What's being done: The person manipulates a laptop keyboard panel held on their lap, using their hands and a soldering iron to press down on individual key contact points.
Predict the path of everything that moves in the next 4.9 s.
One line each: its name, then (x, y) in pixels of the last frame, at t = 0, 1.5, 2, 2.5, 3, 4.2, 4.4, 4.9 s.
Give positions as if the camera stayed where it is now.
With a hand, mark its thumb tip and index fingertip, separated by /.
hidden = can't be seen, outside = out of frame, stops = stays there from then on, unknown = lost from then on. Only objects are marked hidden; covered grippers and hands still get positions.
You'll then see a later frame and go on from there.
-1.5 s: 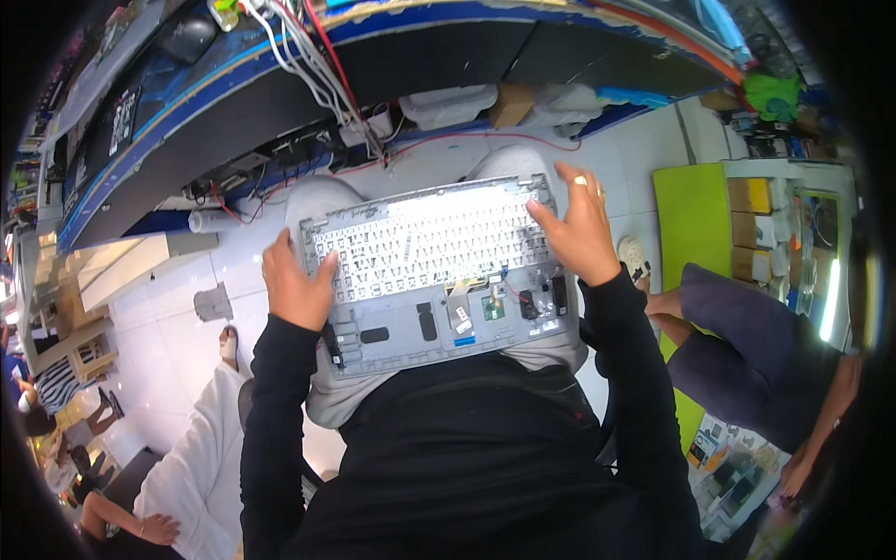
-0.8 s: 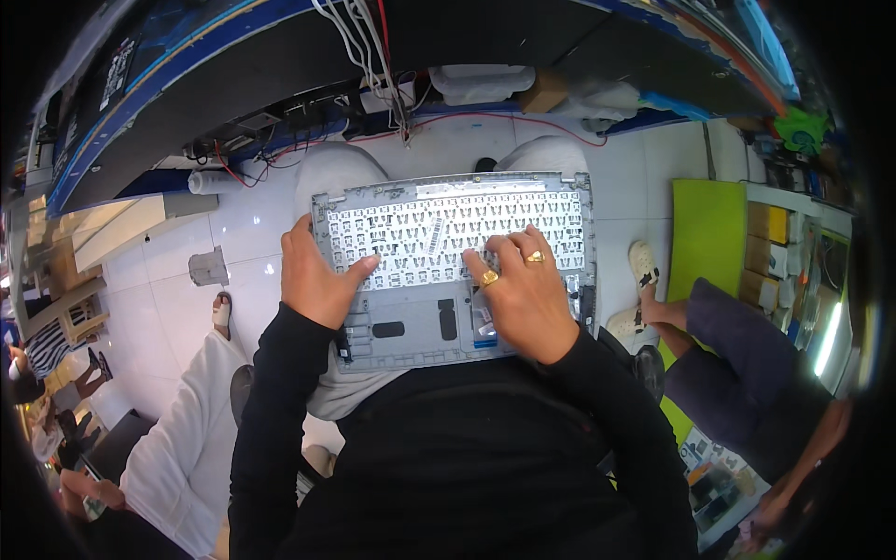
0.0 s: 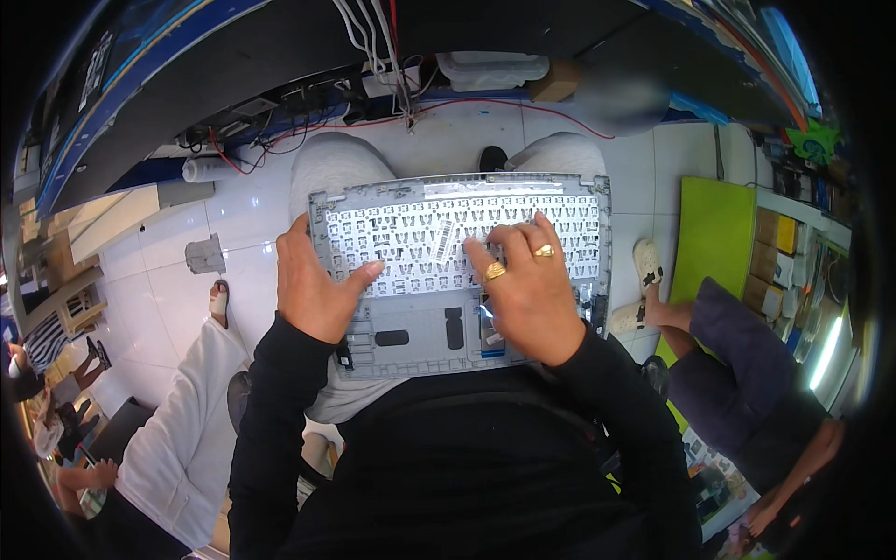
silver-backed laptop keyboard panel: (462, 242) (463, 242) (463, 243) (467, 248) (470, 294) stops
left hand: (371, 268)/(304, 217) (414, 220)/(424, 197) (418, 219)/(423, 202) (417, 226)/(418, 214) (411, 313)/(427, 302) (411, 308)/(429, 297) stops
right hand: (499, 278)/(475, 243) (506, 206)/(509, 199) (505, 207)/(510, 200) (516, 216)/(524, 212) (538, 212)/(538, 206) (471, 248)/(474, 237) (478, 237)/(472, 220) (470, 253)/(473, 240)

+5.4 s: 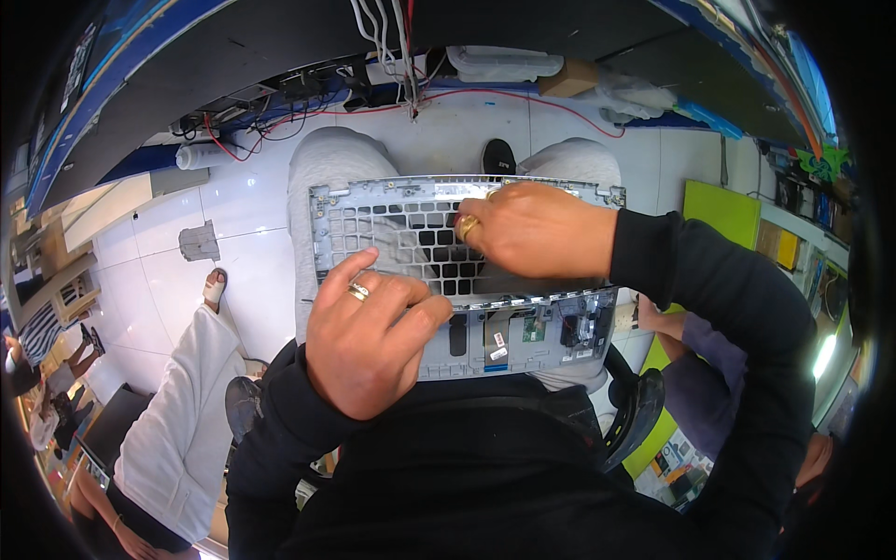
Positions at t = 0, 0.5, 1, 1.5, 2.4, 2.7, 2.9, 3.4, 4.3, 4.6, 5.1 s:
silver-backed laptop keyboard panel: (476, 304) (478, 303) (479, 303) (482, 295) (479, 245) (476, 237) (473, 236) (477, 238) (481, 245) (486, 253) (489, 261)
left hand: (415, 318)/(439, 308) (419, 319)/(439, 309) (415, 315)/(440, 308) (423, 305)/(440, 296) (377, 314)/(338, 240) (353, 296)/(307, 229) (339, 287)/(304, 233) (333, 267)/(322, 238) (330, 254)/(326, 231) (321, 236)/(322, 230) (303, 245)/(303, 215)
right hand: (484, 248)/(482, 236) (481, 259)/(476, 243) (488, 247)/(486, 236) (545, 182)/(547, 176) (637, 269)/(640, 272) (654, 261)/(672, 242) (606, 258)/(618, 233) (602, 257)/(606, 246) (626, 231)/(620, 224) (636, 235)/(629, 239) (649, 237)/(648, 232)

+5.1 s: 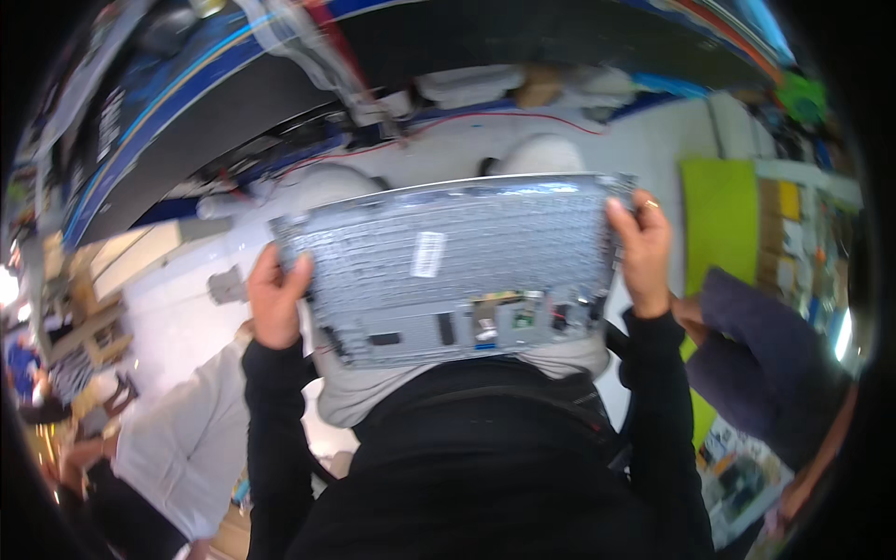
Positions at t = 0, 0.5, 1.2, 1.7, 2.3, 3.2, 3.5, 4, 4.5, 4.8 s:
gray laptop palmrest case: (459, 286) (452, 278) (430, 281) (419, 286) (428, 286) (427, 290) (426, 293) (434, 290) stops
silver-backed laptop keyboard panel: (456, 252) (461, 248) (437, 245) (424, 252) (432, 251) (429, 252) (430, 253) (434, 247) stops
left hand: (303, 260)/(302, 237) (316, 252)/(317, 242) (322, 249)/(326, 235) (323, 252)/(324, 236) (332, 266)/(333, 243) (329, 265)/(333, 255) (324, 265)/(329, 262) (347, 288)/(346, 269) (350, 296)/(347, 271) (348, 306)/(347, 269)
right hand: (611, 204)/(612, 201) (620, 198)/(616, 200) (373, 220)/(364, 173) (333, 235)/(338, 203) (337, 236)/(344, 202) (333, 246)/(344, 210) (333, 249)/(343, 213) (349, 251)/(345, 201) (349, 261)/(342, 202) (355, 269)/(334, 196)

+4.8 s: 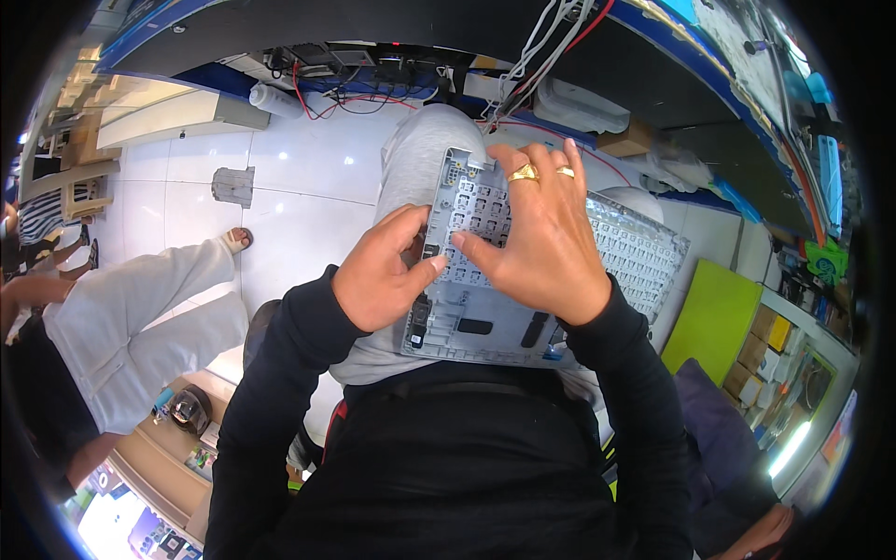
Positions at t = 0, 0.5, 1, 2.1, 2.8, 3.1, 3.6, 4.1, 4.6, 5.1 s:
gray laptop palmrest case: (546, 287) (544, 289) (540, 287) (527, 284) (522, 287) stops
silver-backed laptop keyboard panel: (564, 248) (560, 250) (555, 249) (550, 243) (547, 243) stops
left hand: (438, 262)/(451, 225) (427, 285)/(434, 249) (423, 281)/(427, 250) (419, 273)/(417, 251) (450, 265)/(421, 243) (448, 265)/(422, 242) (450, 268)/(447, 249) stops
right hand: (474, 231)/(498, 151) (467, 255)/(493, 142) (462, 254)/(483, 152) (506, 316)/(485, 280) (522, 331)/(506, 294) (542, 322)/(528, 285) (555, 327)/(560, 293) (563, 327)/(555, 289) (564, 325)/(557, 290) (558, 316)/(553, 283)

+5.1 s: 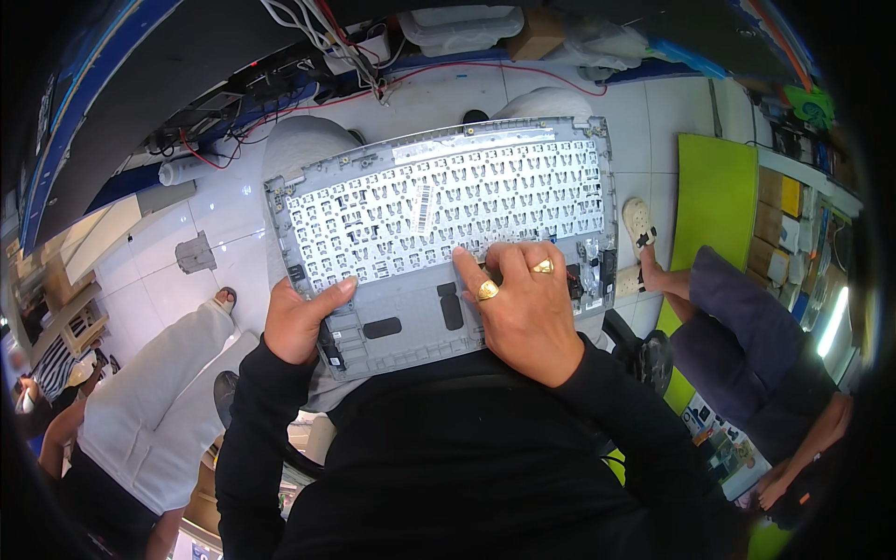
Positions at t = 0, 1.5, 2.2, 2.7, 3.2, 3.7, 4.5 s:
left hand: (349, 286)/(348, 258) (352, 284)/(352, 252) (284, 228)/(345, 211) (306, 218)/(367, 212) (295, 215)/(355, 213) (345, 299)/(347, 256) (364, 303)/(376, 263)
right hand: (490, 288)/(466, 255) (447, 268)/(420, 232) (443, 294)/(409, 260) (440, 296)/(409, 262) (442, 291)/(410, 259) (430, 286)/(406, 251) (435, 282)/(410, 248)

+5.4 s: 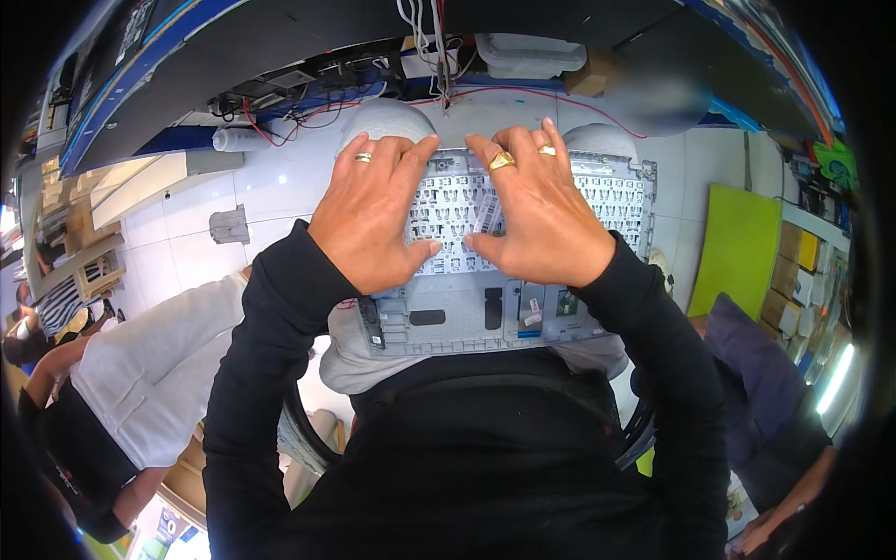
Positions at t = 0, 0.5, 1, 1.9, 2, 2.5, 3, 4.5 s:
gray laptop palmrest case: (496, 263) (495, 265) (494, 264) (507, 274) (510, 277) (520, 309) (539, 409) (535, 399)
silver-backed laptop keyboard panel: (497, 220) (496, 221) (502, 219) (523, 229) (531, 235) (537, 279) (538, 425) (535, 413)
left hand: (423, 240)/(431, 140) (428, 238)/(434, 142) (436, 226)/(428, 143) (450, 237)/(443, 145) (453, 245)/(451, 150) (419, 288)/(380, 201) (413, 470)/(385, 477) (377, 494)/(346, 498)
right hand: (480, 232)/(475, 141) (479, 230)/(477, 141) (573, 260)/(590, 222) (579, 229)/(619, 141) (571, 231)/(603, 144) (586, 280)/(629, 225) (596, 461)/(629, 450) (663, 442)/(689, 429)

